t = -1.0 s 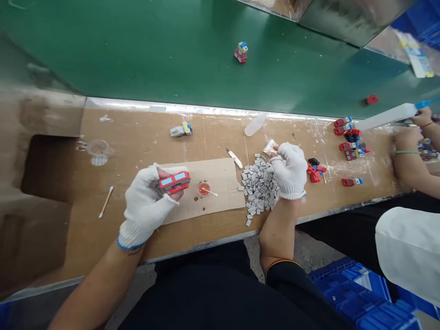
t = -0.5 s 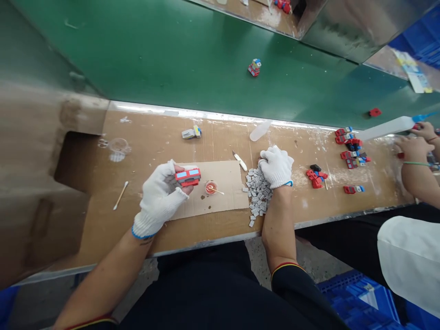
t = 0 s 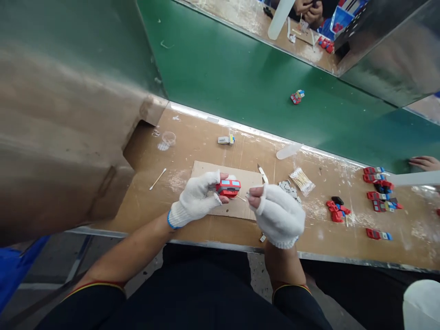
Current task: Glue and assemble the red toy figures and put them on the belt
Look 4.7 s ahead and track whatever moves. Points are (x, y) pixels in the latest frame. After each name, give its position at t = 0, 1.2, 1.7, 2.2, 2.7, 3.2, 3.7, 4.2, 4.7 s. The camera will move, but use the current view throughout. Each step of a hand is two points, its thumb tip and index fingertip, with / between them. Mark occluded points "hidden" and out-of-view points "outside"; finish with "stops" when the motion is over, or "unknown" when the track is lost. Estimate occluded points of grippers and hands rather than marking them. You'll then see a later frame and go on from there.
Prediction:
red toy figure with blue windows: (229, 187) (229, 191) (229, 196) (228, 198) (226, 200) (227, 199) (229, 205) stops
left hand: (233, 198)/(229, 179) (233, 206)/(232, 193) (230, 205)/(228, 192) unknown
right hand: (249, 202)/(237, 204) (231, 205)/(221, 211) (229, 208)/(225, 223) (232, 208)/(226, 209) (231, 206)/(230, 211) (227, 209)/(226, 209) (222, 211)/(232, 206) (225, 215)/(229, 211) (221, 213)/(229, 206)

